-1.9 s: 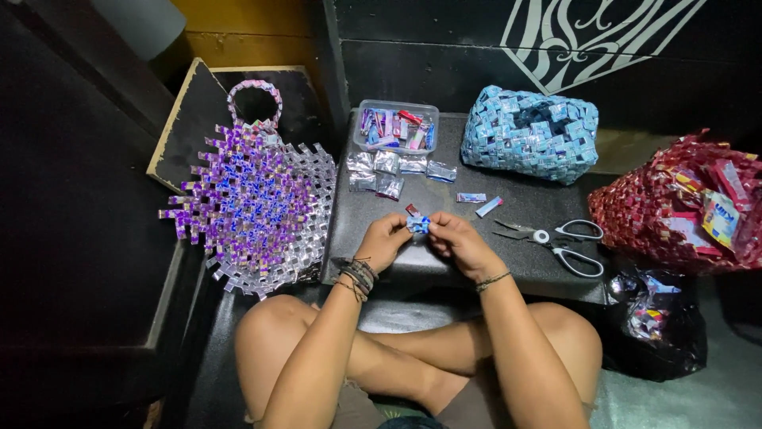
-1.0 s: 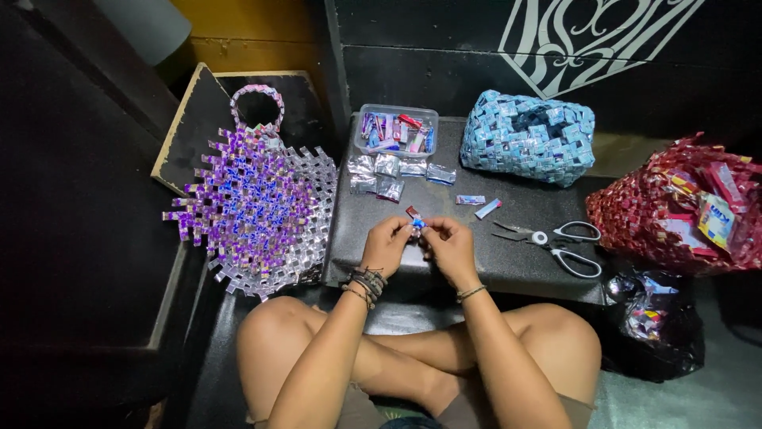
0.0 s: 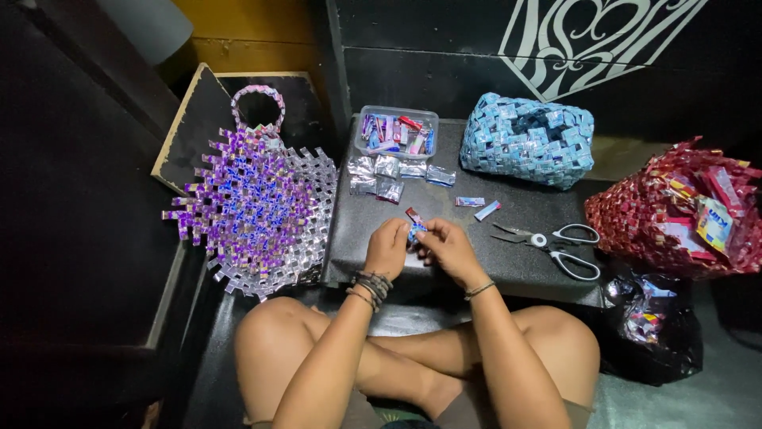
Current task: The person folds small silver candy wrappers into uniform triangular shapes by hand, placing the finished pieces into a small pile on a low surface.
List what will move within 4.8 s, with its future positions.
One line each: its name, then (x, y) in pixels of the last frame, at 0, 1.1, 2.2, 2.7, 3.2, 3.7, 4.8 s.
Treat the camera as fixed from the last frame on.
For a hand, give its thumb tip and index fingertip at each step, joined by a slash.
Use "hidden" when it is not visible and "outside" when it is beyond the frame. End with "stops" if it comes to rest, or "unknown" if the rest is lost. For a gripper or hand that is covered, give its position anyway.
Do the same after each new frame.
left hand: (405, 224)/(410, 233) (407, 230)/(414, 231) (410, 232)/(412, 239) (411, 237)/(411, 237) (416, 236)/(412, 237) (410, 234)/(413, 239) (417, 240)/(412, 235)

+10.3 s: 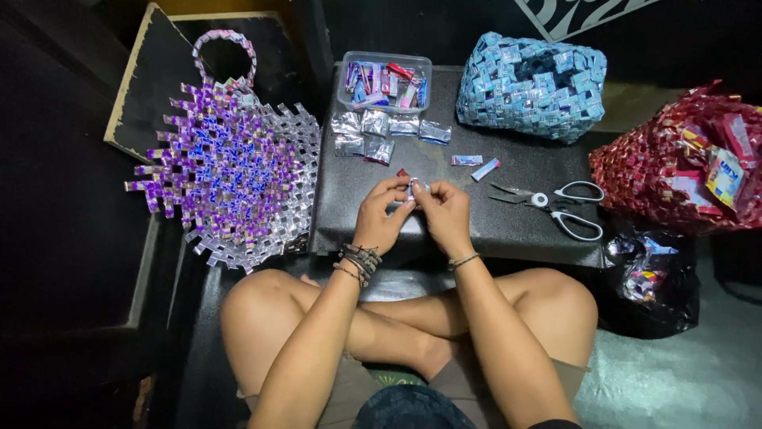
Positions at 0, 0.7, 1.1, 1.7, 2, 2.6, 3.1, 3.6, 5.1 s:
left hand: (413, 202)/(411, 204) (409, 199)/(407, 194) (399, 191)/(407, 196) (399, 193)/(401, 193) (409, 203)/(400, 207) (408, 206)/(400, 202) (398, 204)/(399, 206) (399, 206)/(397, 201) (407, 195)/(399, 197)
right hand: (414, 185)/(419, 197) (415, 197)/(413, 202) (413, 198)/(413, 198) (417, 198)/(417, 205) (416, 198)/(412, 206) (421, 197)/(416, 204) (407, 210)/(408, 212) (414, 203)/(413, 209) (410, 199)/(409, 201)

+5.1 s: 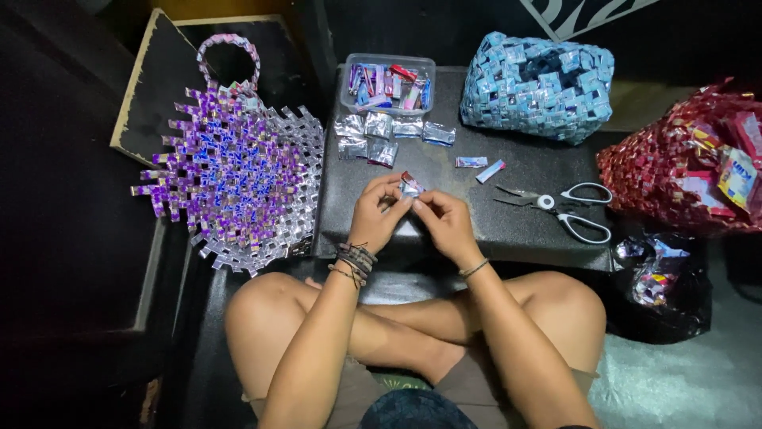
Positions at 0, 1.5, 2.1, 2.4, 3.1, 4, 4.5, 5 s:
right hand: (413, 204)/(412, 206) (425, 196)/(420, 195) (420, 198)/(419, 198) (419, 204)/(418, 202) (416, 202)/(417, 203) (423, 192)/(427, 204) (432, 192)/(429, 197) (419, 195)/(428, 184)

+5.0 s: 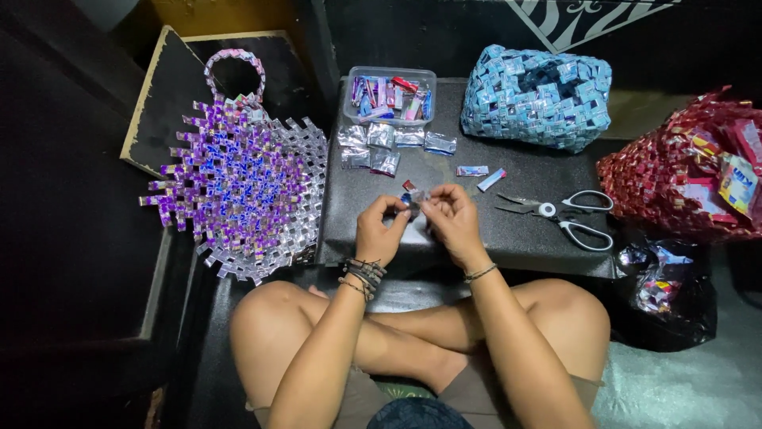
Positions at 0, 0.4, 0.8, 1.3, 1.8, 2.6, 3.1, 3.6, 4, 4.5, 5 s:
blue and silver candy wrapper: (414, 200) (414, 204) (423, 199) (416, 204) (421, 204) (424, 180) (414, 156) stops
red candy wrapper: (408, 186) (408, 186) (408, 186) (408, 186) (408, 186) (408, 186) (410, 193) (412, 202) (411, 210) stops
left hand: (408, 214)/(405, 210) (401, 206)/(389, 185) (415, 208)/(412, 204) (403, 202)/(406, 203) (413, 205)/(412, 200) (387, 190)/(389, 186) (392, 193)/(396, 191) (406, 208)/(405, 190) (404, 211)/(405, 198) (409, 217)/(411, 206) (410, 209)/(406, 196)
right hand: (422, 204)/(430, 193) (427, 196)/(426, 203) (441, 191)/(429, 208) (429, 197)/(425, 204) (439, 191)/(425, 210) (445, 175)/(438, 174) (414, 206)/(425, 195) (421, 207)/(424, 206) (410, 226)/(418, 218) (423, 215)/(429, 221) (420, 208)/(420, 218)

